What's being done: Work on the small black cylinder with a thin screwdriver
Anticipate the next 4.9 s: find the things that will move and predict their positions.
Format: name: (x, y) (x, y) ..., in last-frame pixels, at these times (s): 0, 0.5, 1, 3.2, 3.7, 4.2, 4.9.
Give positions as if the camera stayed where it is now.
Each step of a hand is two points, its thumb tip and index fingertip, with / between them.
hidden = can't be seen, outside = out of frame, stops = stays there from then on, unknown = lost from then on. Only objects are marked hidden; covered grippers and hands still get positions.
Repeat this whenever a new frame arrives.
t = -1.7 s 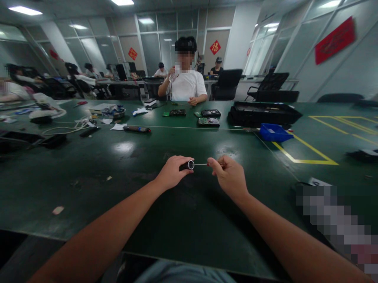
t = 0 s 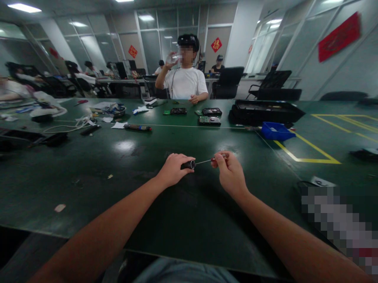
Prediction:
small black cylinder with silver rim: (188, 164) (188, 164) (181, 154) hidden hidden hidden hidden
left hand: (193, 170)/(196, 160) (193, 169)/(195, 160) (191, 153)/(189, 155) unknown

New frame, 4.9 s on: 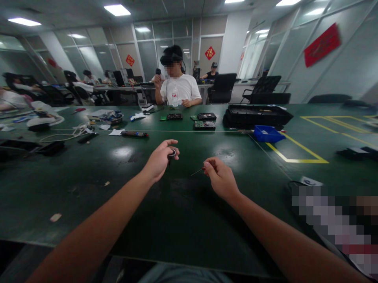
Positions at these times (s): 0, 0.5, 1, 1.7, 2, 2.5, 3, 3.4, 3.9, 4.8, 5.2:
thin screwdriver: (204, 168) (202, 170) (205, 165) (206, 163) (205, 163) (205, 165) (205, 166) (205, 167) (207, 163) (211, 161) (213, 161)
small black cylinder with silver rim: (171, 154) (185, 171) (184, 168) (184, 167) (184, 167) (184, 168) (184, 168) (184, 168) (185, 167) (181, 164) (185, 165)
left hand: (173, 153)/(177, 143) (184, 177)/(192, 167) (188, 172)/(191, 164) (188, 171)/(192, 162) (189, 171)/(192, 162) (189, 172)/(192, 162) (188, 172)/(192, 162) (189, 173)/(192, 163) (189, 170)/(194, 161) (188, 166)/(186, 157) (191, 165)/(192, 163)
right hand: (206, 163)/(204, 165) (202, 167)/(200, 167) (208, 162)/(206, 162) (210, 160)/(208, 159) (209, 161)/(208, 160) (205, 160)/(210, 170) (204, 167)/(203, 166) (204, 167)/(201, 161) (215, 155)/(210, 159) (219, 155)/(214, 157) (220, 154)/(216, 157)

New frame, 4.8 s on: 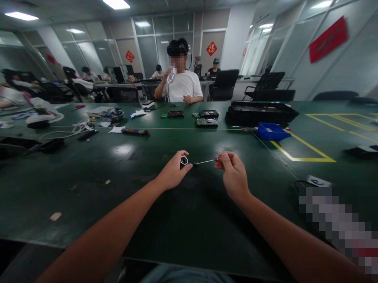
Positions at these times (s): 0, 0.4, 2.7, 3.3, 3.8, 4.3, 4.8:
small black cylinder with silver rim: hidden hidden hidden hidden (53, 152) (152, 148) (186, 167)
left hand: (190, 164)/(189, 155) (193, 164)/(194, 162) unknown
right hand: (223, 153)/(218, 156) (225, 152)/(221, 155) (217, 155)/(213, 160) stops

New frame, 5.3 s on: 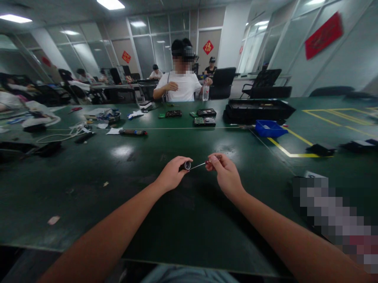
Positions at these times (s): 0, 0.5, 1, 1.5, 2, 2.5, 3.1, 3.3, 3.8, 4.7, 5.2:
right hand: (211, 156)/(209, 158) (212, 155)/(210, 156) (207, 156)/(210, 165) (205, 164)/(204, 164) (207, 163)/(204, 161) (208, 160)/(205, 161) (211, 155)/(208, 157) (216, 151)/(213, 156) (213, 154)/(209, 157) (209, 161)/(208, 156) (217, 151)/(216, 156)

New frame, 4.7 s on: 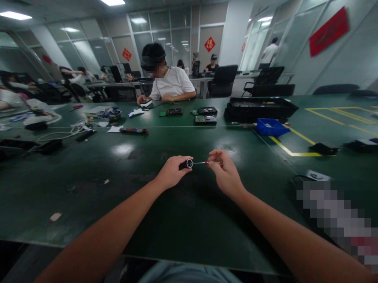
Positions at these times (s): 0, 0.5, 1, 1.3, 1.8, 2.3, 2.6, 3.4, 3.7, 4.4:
small black cylinder with silver rim: (186, 164) (187, 164) (187, 164) (187, 164) (186, 162) (187, 165) (187, 166) (188, 165) (179, 152) (191, 170)
left hand: (191, 169)/(194, 159) (190, 169)/(194, 159) (192, 169)/(194, 159) (191, 169)/(194, 159) (189, 167)/(194, 157) (191, 170)/(195, 160) (191, 171)/(195, 161) (190, 171)/(194, 161) (185, 156)/(184, 147) (196, 172)/(198, 168)
right hand: (209, 160)/(209, 154) (218, 150)/(217, 155) (212, 152)/(210, 157) (210, 156)/(209, 157) (216, 149)/(213, 155) (215, 151)/(212, 155) (214, 152)/(211, 156) (212, 155)/(210, 158) (214, 154)/(212, 157) (215, 153)/(213, 156)

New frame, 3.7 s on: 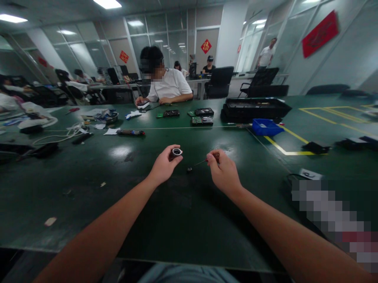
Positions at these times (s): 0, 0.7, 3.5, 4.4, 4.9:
small black cylinder with silver rim: (175, 153) (188, 170) hidden hidden hidden
small black cylinder with silver rim: hidden hidden (71, 156) (187, 165) (184, 166)
left hand: (181, 157)/(180, 148) (193, 172)/(195, 169) (74, 150)/(76, 145) (188, 166)/(195, 154) (187, 170)/(192, 161)
right hand: (209, 154)/(208, 158) (210, 154)/(208, 156) (207, 155)/(205, 158) (207, 155)/(206, 158) (202, 158)/(203, 164)

